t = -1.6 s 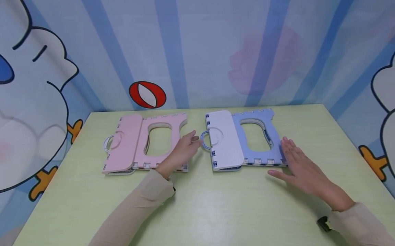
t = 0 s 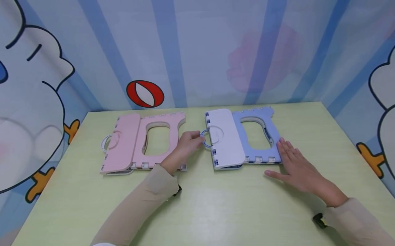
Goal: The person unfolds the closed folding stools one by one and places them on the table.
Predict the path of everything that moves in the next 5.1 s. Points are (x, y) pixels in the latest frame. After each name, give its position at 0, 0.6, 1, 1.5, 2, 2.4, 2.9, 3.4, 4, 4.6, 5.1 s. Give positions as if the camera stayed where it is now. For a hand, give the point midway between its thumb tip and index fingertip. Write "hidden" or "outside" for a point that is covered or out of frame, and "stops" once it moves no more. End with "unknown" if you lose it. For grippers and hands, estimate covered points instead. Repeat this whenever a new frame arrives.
blue and white folding stool: (243, 138) (242, 137) (242, 136) (242, 135) (241, 134) (240, 133) (240, 130) (239, 128) (238, 125) (237, 122) (235, 120)
left hand: (201, 133) (201, 131) (199, 129) (201, 129) (201, 128) (200, 124) (200, 120) (199, 115) (199, 110) (199, 106) (199, 102)

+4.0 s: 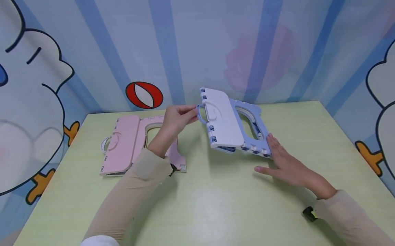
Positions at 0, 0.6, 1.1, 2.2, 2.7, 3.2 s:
blue and white folding stool: (236, 124) (235, 122) (233, 120) (233, 118) (235, 116) (237, 114)
left hand: (197, 110) (197, 106) (197, 102) (201, 96) (205, 93) (209, 90)

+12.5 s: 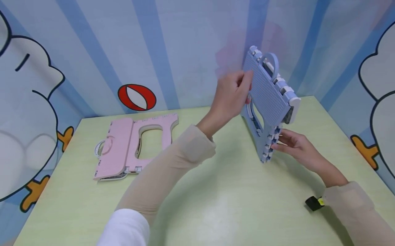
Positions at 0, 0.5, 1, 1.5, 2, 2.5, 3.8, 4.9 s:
left hand: (245, 87) (257, 121) (263, 134) (263, 135) (261, 135) (261, 135) (254, 135) (249, 135)

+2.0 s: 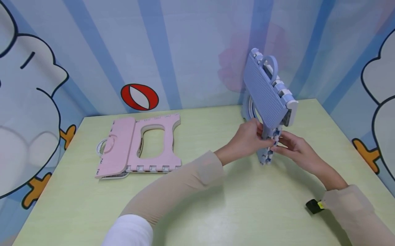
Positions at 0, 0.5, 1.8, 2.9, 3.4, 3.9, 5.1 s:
blue and white folding stool: (268, 106) (270, 106) (267, 107) (264, 108) (262, 108) (262, 108) (259, 109)
left hand: (263, 136) (262, 137) (256, 137) (250, 136) (248, 136) (246, 135) (240, 135)

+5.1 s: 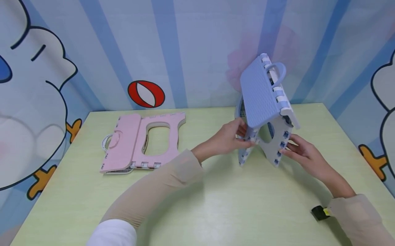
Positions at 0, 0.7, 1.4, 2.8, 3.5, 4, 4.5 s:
left hand: (246, 136) (242, 137) (239, 137) (235, 137) (234, 138) (235, 138) (226, 132)

